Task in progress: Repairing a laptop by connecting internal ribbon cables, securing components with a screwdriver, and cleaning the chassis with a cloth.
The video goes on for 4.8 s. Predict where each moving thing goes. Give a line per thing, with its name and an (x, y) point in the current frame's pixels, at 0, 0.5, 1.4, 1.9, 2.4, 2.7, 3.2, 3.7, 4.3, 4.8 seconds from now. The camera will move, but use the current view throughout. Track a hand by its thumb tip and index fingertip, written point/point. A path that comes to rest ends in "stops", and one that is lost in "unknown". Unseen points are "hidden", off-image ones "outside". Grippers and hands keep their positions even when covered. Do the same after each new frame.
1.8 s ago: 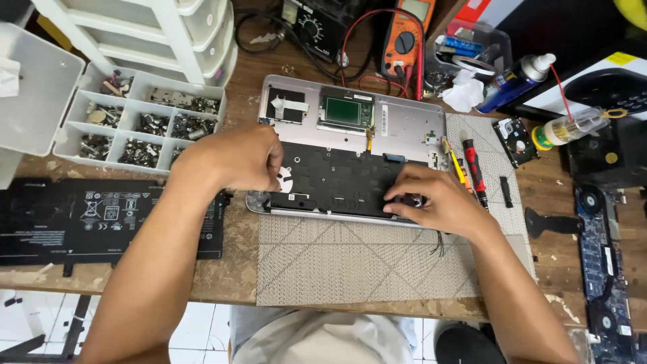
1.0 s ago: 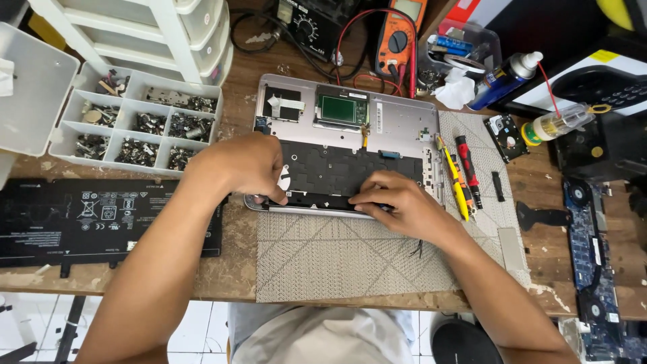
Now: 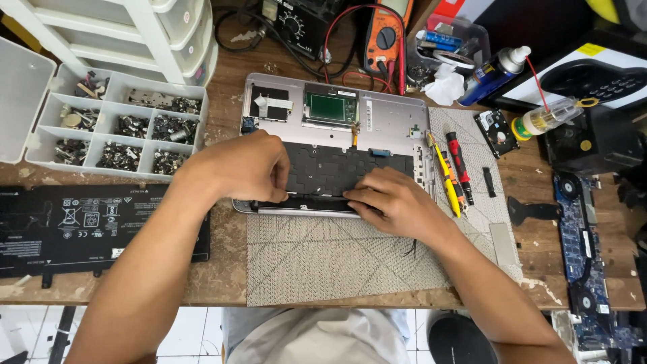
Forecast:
left hand: (281, 203)/(277, 199) (275, 206)/(269, 193) (275, 196)/(268, 197) (278, 194)/(267, 197) (279, 195)/(266, 194) (304, 170)/(288, 167) (322, 180)/(323, 152) (330, 184)/(328, 151) (273, 137)/(277, 132) (242, 148)/(243, 138)
right hand: (349, 204)/(348, 202) (352, 203)/(357, 212) (373, 203)/(358, 200) (383, 204)/(370, 202) (384, 207)/(373, 207) (389, 183)/(383, 187) (399, 161)/(397, 157) (385, 172)/(381, 162) stops

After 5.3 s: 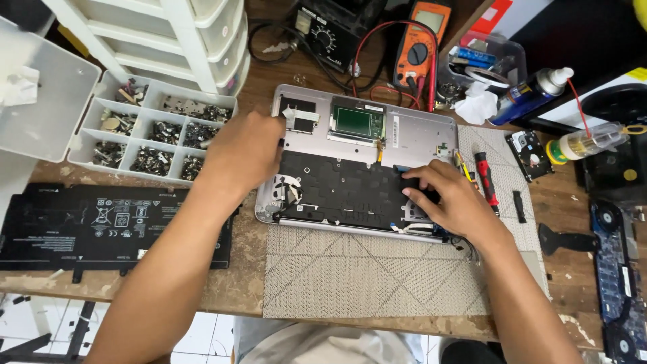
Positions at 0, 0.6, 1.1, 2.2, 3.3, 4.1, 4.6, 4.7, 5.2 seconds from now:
left hand: (274, 153)/(275, 147) (309, 195)/(293, 198) (342, 192)/(332, 195) (359, 216)/(364, 202) (336, 222)/(340, 219) (387, 236)/(402, 224) (398, 219)/(400, 219) (397, 219)/(399, 219) (409, 225)/(407, 218)
right hand: (407, 191)/(404, 180) (409, 191)/(405, 179) (409, 191)/(405, 177) (409, 214)/(405, 198) (414, 224)/(407, 221) (421, 225)/(414, 222) (422, 223)/(415, 222) stops

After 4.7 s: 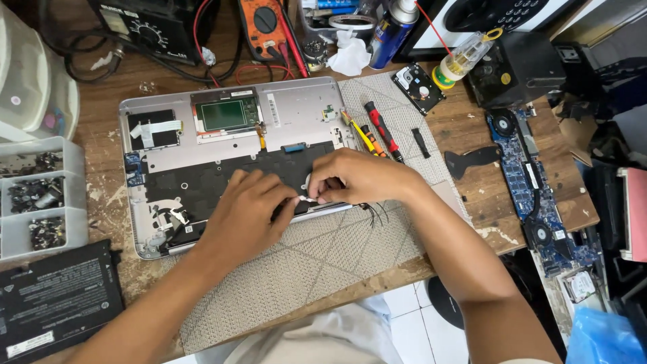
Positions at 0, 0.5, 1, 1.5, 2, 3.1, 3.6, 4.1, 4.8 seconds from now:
left hand: (293, 203)/(296, 202) (302, 207)/(299, 200) (307, 200)/(307, 203) (307, 203)/(303, 203) (309, 203)/(303, 204) (304, 207)/(308, 192) (302, 202)/(309, 190) (302, 206)/(308, 192) (302, 206)/(305, 195)

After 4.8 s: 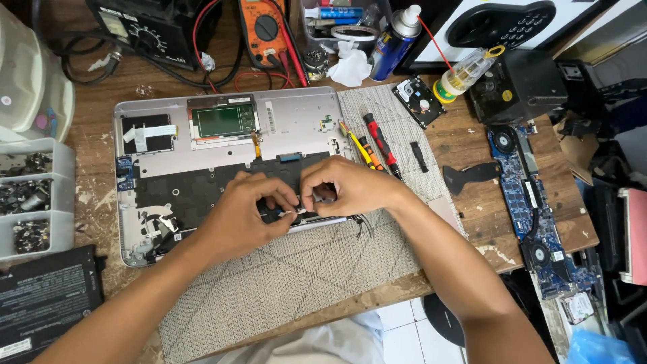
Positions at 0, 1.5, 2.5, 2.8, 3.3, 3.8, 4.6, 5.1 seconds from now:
white ribbon cable with blue tip: (299, 211) (298, 212) (312, 205) (309, 208) (297, 214) stops
left hand: (292, 219)/(296, 209) (288, 220)/(297, 215) (290, 223)/(297, 218) (288, 221)/(297, 219) (289, 221)/(289, 216) (279, 226)/(293, 214) (276, 230)/(294, 225) (285, 227)/(296, 214)
right hand: (313, 207)/(305, 209) (310, 208)/(308, 202) (320, 206)/(317, 200) (312, 208)/(310, 204) (306, 211)/(308, 205) (307, 209)/(307, 205) (306, 209)/(307, 200) (306, 210)/(308, 199)

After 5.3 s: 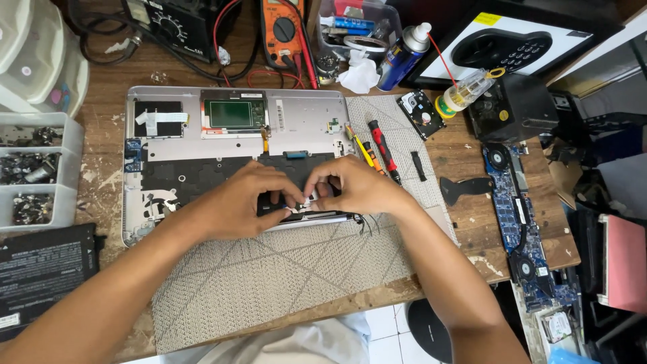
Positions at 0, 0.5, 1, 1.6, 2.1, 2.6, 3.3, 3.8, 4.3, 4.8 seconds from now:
white ribbon cable with blue tip: (300, 209) (302, 212) (301, 212) (302, 211) (308, 208) (316, 209) (319, 208) (307, 210) stops
left hand: (288, 215)/(303, 205) (287, 214)/(304, 204) (290, 221)/(304, 201) (291, 215)/(302, 210) (286, 209)/(297, 205) (293, 217)/(303, 206) (298, 215)/(298, 211) (295, 209)/(298, 205) (297, 215)/(307, 189) (292, 215)/(301, 203)
right hand: (309, 207)/(307, 198) (316, 213)/(309, 209) (314, 209)/(309, 208) (315, 214)/(311, 217) (331, 204)/(317, 206) (337, 193)/(327, 193) (346, 190)/(335, 191) (316, 212)/(308, 210) (320, 208)/(312, 208) (320, 206)/(312, 208)

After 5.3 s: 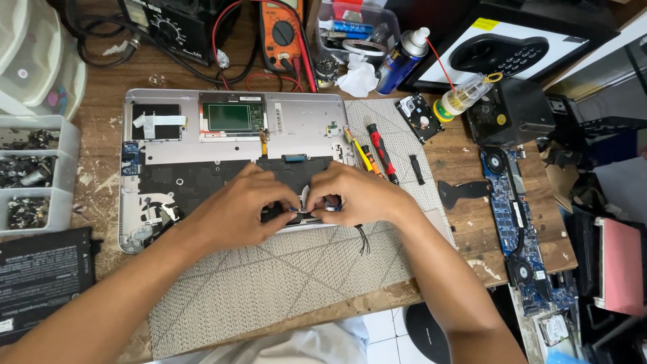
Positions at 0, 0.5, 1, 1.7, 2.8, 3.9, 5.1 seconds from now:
white ribbon cable with blue tip: (303, 211) (302, 210) (300, 213) (298, 218) (297, 219) (297, 219) (319, 214)
left hand: (290, 219)/(298, 212) (289, 215)/(294, 214) (286, 221)/(292, 217) (283, 216)/(292, 208) (281, 226)/(294, 220) (284, 226)/(293, 222) (279, 191)/(257, 162)
right hand: (315, 215)/(307, 215) (310, 209)/(303, 210) (310, 209)/(304, 209) (309, 212)/(303, 212) (309, 211)/(302, 211) (308, 213)/(309, 214) (354, 151)/(347, 144)

